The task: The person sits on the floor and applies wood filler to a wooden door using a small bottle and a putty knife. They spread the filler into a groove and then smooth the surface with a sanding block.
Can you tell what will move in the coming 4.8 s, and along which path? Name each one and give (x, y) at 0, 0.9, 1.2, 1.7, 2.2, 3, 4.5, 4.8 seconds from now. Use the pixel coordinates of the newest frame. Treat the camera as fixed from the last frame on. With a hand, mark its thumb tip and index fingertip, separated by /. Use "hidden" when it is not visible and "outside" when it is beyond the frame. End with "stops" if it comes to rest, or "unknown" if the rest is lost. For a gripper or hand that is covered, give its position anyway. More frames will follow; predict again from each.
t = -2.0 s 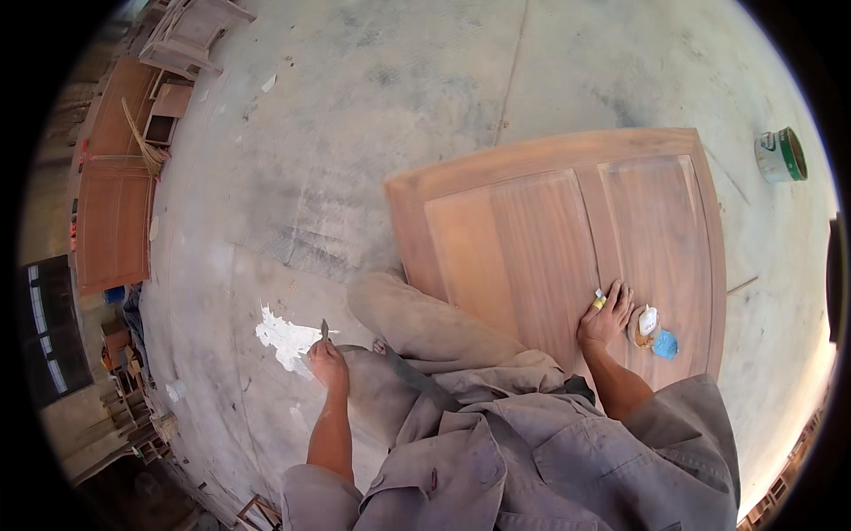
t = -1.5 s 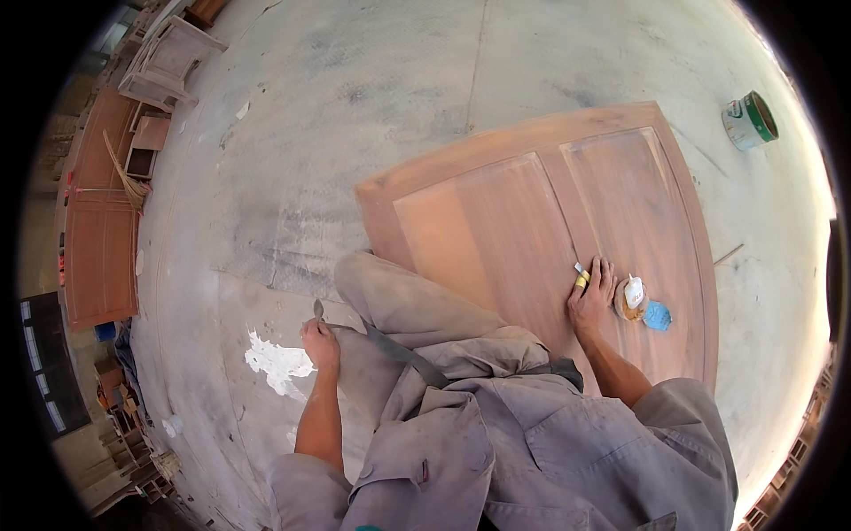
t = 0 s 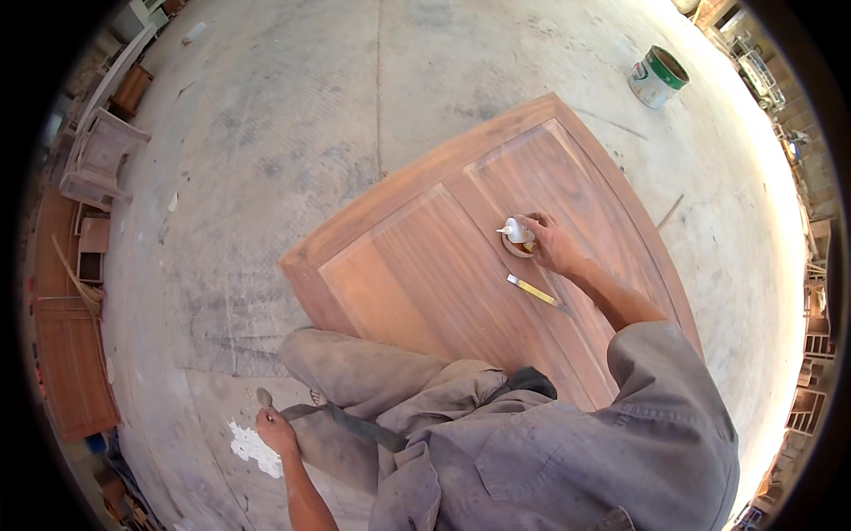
small white glue bottle: (516, 231) (515, 216) (431, 258) (409, 269) (407, 269) (399, 260) (403, 253) (387, 244)
right hand: (538, 246)/(522, 219) (524, 230)/(515, 211) (446, 261)/(435, 246) (421, 268)/(413, 258) (416, 267)/(415, 257) (406, 257)/(405, 250) (422, 257)/(412, 240) (405, 248)/(399, 231)

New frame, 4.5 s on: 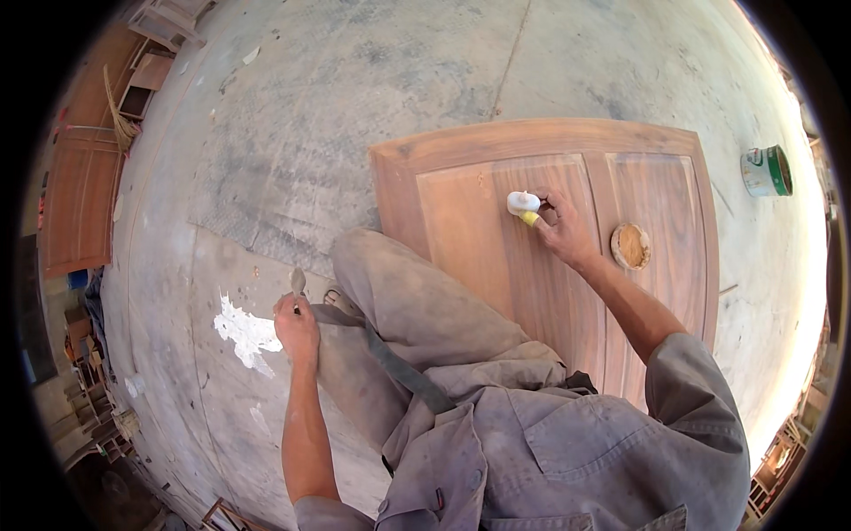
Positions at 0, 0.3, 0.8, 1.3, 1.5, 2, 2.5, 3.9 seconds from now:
small white glue bottle: (523, 203) (512, 185) (501, 179) (503, 164) (498, 164) (504, 159) (495, 158) (516, 169)
right hand: (533, 216)/(532, 194) (522, 198)/(524, 178) (511, 194)/(511, 173) (512, 176)/(513, 157) (508, 173)/(509, 156) (512, 171)/(515, 155) (505, 171)/(508, 155) (526, 179)/(526, 157)

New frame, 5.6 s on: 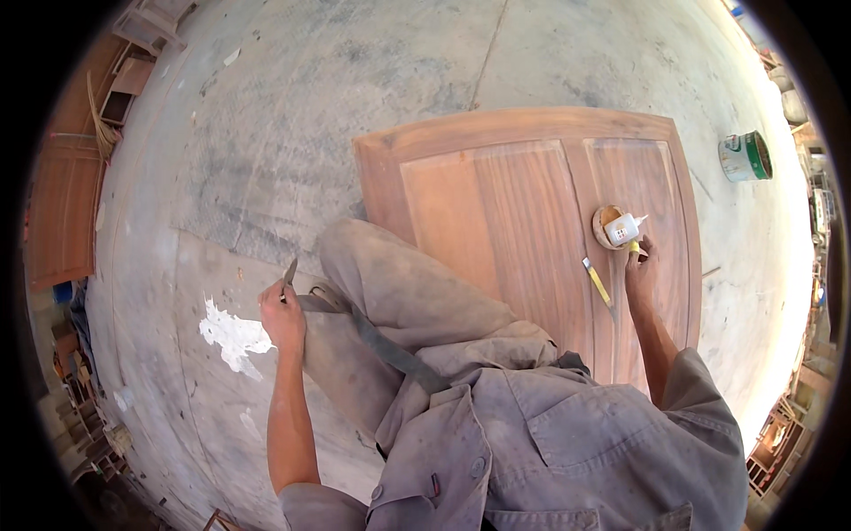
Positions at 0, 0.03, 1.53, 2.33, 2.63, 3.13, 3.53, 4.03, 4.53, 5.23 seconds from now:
yellow-handled putty knife: (598, 284) (598, 284) (505, 252) (506, 206) (494, 202) (485, 204) (487, 198) (480, 189) (484, 163) (484, 164)
right hand: (625, 252)/(637, 238) (621, 259)/(632, 244) (504, 253)/(494, 256) (521, 220)/(508, 190) (510, 216)/(496, 190) (504, 218)/(489, 193) (502, 212)/(490, 188) (500, 201)/(487, 178) (515, 183)/(491, 162) (514, 183)/(491, 161)

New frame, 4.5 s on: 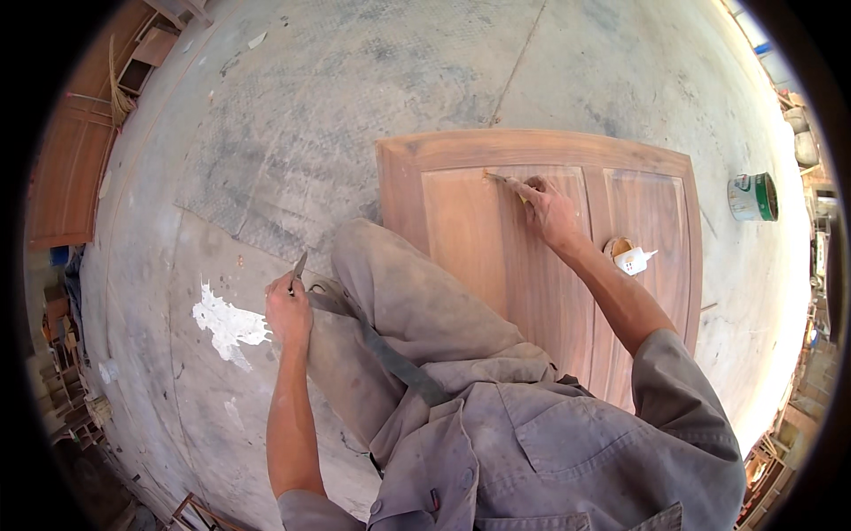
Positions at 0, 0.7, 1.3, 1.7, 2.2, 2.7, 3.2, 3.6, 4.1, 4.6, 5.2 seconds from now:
yellow-handled putty knife: (509, 183) (510, 185) (519, 191) (563, 228) (591, 260) stops
large blue-backed sandpaper piece: (299, 267) (299, 267) (297, 266) (284, 270) (427, 283) (470, 301) (465, 287) (535, 185) (498, 187) (495, 179) (503, 179)
left hand: (295, 281)/(292, 273) (295, 281)/(292, 274) (293, 279)/(290, 275) (282, 284)/(279, 277) (405, 308)/(413, 272) (444, 289)/(433, 264) (435, 273)/(449, 275) (269, 320)/(262, 305) (268, 319)/(271, 316) (274, 310)/(276, 307) (276, 308)/(278, 305)
right hand: (532, 204)/(512, 181) (531, 204)/(512, 180) (534, 208)/(525, 187) (566, 236)/(568, 224) (541, 251)/(545, 212) (475, 283)/(452, 258) (474, 300)/(454, 255) (545, 202)/(525, 170) (513, 191)/(489, 173) (513, 184)/(488, 171) (520, 184)/(497, 167)

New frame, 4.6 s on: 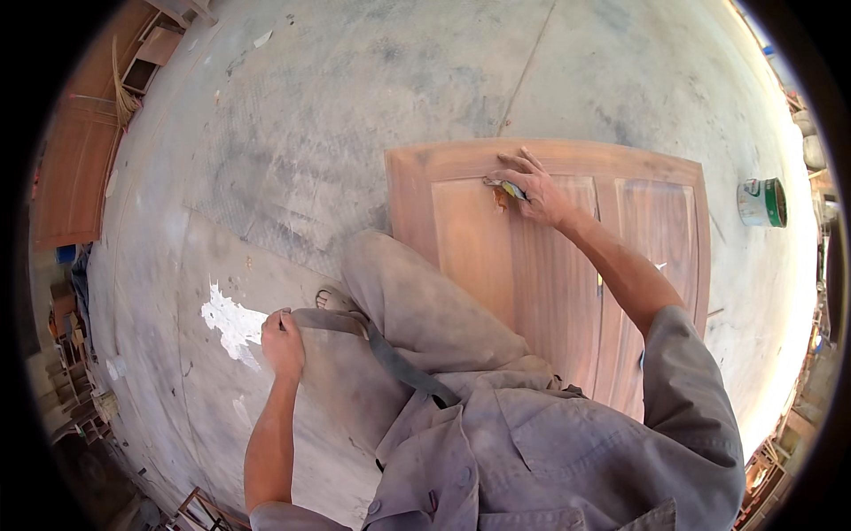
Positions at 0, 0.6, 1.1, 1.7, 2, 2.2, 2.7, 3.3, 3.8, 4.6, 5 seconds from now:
yellow-handled putty knife: (600, 279) (600, 279) (600, 279) (600, 279) (600, 279) (600, 279) (600, 279) (600, 279) (600, 279) (600, 279) (597, 242)
large blue-backed sandpaper piece: (503, 189) (511, 188) (504, 195) (498, 194) (495, 195) (525, 193) (498, 190) (502, 189) (530, 195) (613, 299) (609, 307)
right hand: (521, 194)/(495, 180) (528, 194)/(505, 176) (525, 200)/(497, 183) (521, 202)/(493, 185) (521, 200)/(493, 185) (538, 197)/(509, 182) (517, 191)/(493, 180) (524, 192)/(498, 179) (537, 204)/(510, 185) (576, 310)/(585, 284) (587, 254)/(594, 245)

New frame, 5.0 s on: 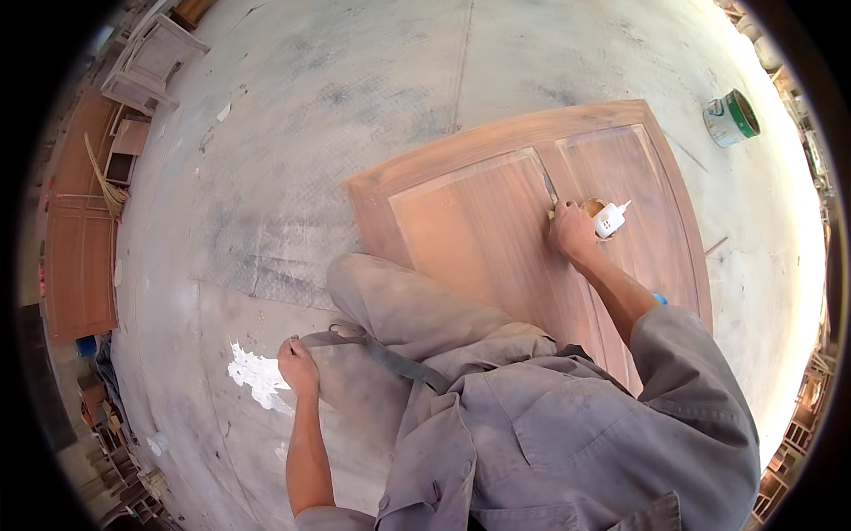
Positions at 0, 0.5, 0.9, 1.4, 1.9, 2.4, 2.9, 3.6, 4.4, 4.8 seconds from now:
yellow-handled putty knife: (553, 202) (555, 199) (553, 196) (555, 195) (567, 190) (555, 229) (569, 200) (558, 198) (553, 189) (555, 191)
right hand: (557, 219)/(562, 209) (555, 211)/(562, 207) (556, 207)/(559, 204) (557, 208)/(559, 205) (567, 195)/(560, 196) (547, 236)/(549, 219) (566, 226)/(568, 194) (558, 219)/(555, 194) (554, 205)/(549, 185) (558, 207)/(551, 186)

